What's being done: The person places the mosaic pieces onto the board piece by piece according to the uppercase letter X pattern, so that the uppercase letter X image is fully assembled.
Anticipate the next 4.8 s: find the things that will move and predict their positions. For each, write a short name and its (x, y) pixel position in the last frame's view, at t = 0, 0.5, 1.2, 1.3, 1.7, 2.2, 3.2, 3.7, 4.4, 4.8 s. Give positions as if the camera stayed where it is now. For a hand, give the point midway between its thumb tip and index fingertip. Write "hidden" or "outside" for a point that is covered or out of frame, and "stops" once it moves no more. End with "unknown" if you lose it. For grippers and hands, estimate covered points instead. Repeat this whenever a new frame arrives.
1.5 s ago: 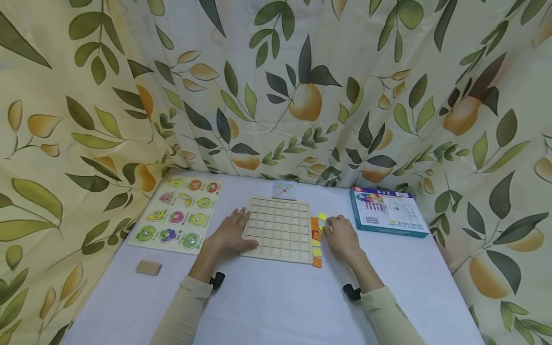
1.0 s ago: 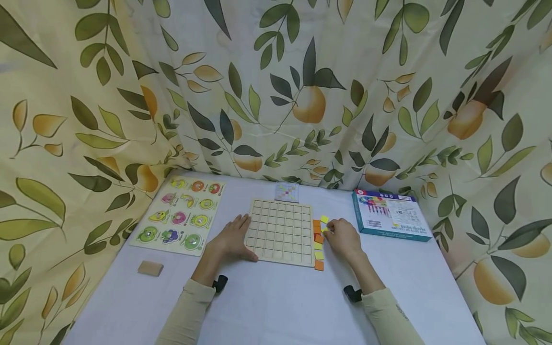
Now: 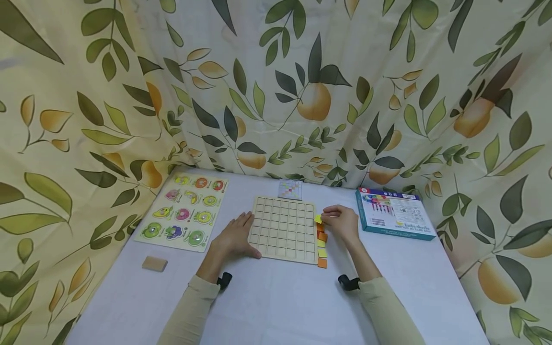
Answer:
yellow square tile: (318, 218) (297, 212) (276, 207) (275, 207) (268, 207) stops
yellow square tile: (328, 217) (328, 217) (328, 217) (328, 217) (328, 217) (328, 217) (328, 216) (328, 216) (327, 214) (314, 210)
right hand: (332, 214) (311, 208) (289, 203) (287, 202) (281, 202) (279, 203) (325, 204) (339, 215) (340, 211) (327, 206)

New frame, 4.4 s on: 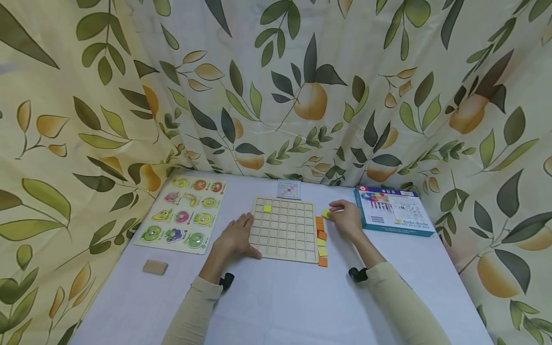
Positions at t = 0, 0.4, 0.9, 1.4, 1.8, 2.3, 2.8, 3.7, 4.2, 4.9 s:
yellow square tile: (326, 213) (312, 209) (297, 208) (283, 212) (277, 215) stops
right hand: (338, 210) (326, 205) (309, 204) (295, 207) (289, 210) (286, 211) (286, 211) (305, 213) (325, 224) (334, 231)

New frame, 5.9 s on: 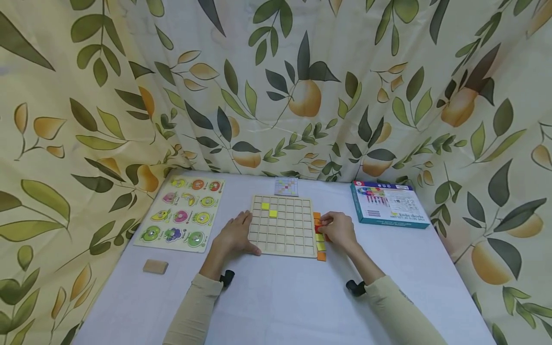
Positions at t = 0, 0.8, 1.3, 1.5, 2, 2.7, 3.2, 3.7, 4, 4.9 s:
red square tile: (318, 228) (305, 222) (293, 221) (290, 221) (285, 220) (281, 223) stops
right hand: (329, 225) (317, 216) (306, 215) (303, 214) (298, 214) (293, 217) (293, 216) (292, 216) (291, 216) (316, 219)

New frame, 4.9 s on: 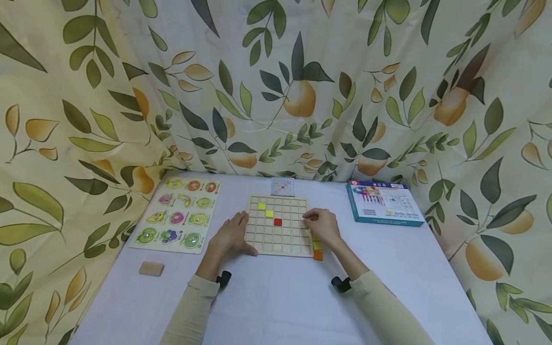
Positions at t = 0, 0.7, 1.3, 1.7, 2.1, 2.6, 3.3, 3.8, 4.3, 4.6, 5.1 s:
yellow square tile: hidden (316, 238) (315, 236) (317, 237) (317, 238) (310, 230) (292, 228) (286, 229) stops
right hand: (313, 219) (325, 234) (326, 234) (326, 234) (327, 231) (322, 222) (303, 220) (297, 222) (296, 223) (296, 222) (305, 220)

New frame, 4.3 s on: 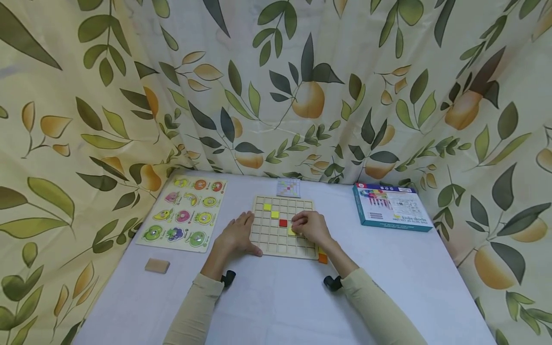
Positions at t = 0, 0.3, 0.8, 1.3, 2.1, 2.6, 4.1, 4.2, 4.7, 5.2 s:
yellow square tile: (322, 250) (322, 250) (322, 250) (322, 250) (323, 251) (326, 247) (301, 241) stops
right hand: (302, 224) (301, 223) (311, 222) (326, 234) (333, 249) (337, 240) (311, 236) (311, 236) (313, 233) (334, 232)

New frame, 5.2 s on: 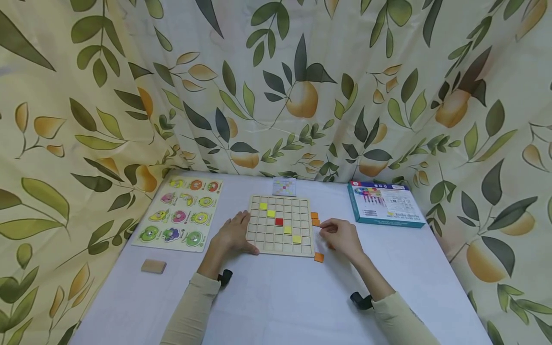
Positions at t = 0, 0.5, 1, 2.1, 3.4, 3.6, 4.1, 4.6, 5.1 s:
orange square tile: hidden (332, 245) (332, 244) (311, 221) (296, 209) stops
right hand: (330, 229) (341, 242) (343, 240) (322, 215) (306, 205) (306, 205) (313, 205) (323, 212) (324, 212)

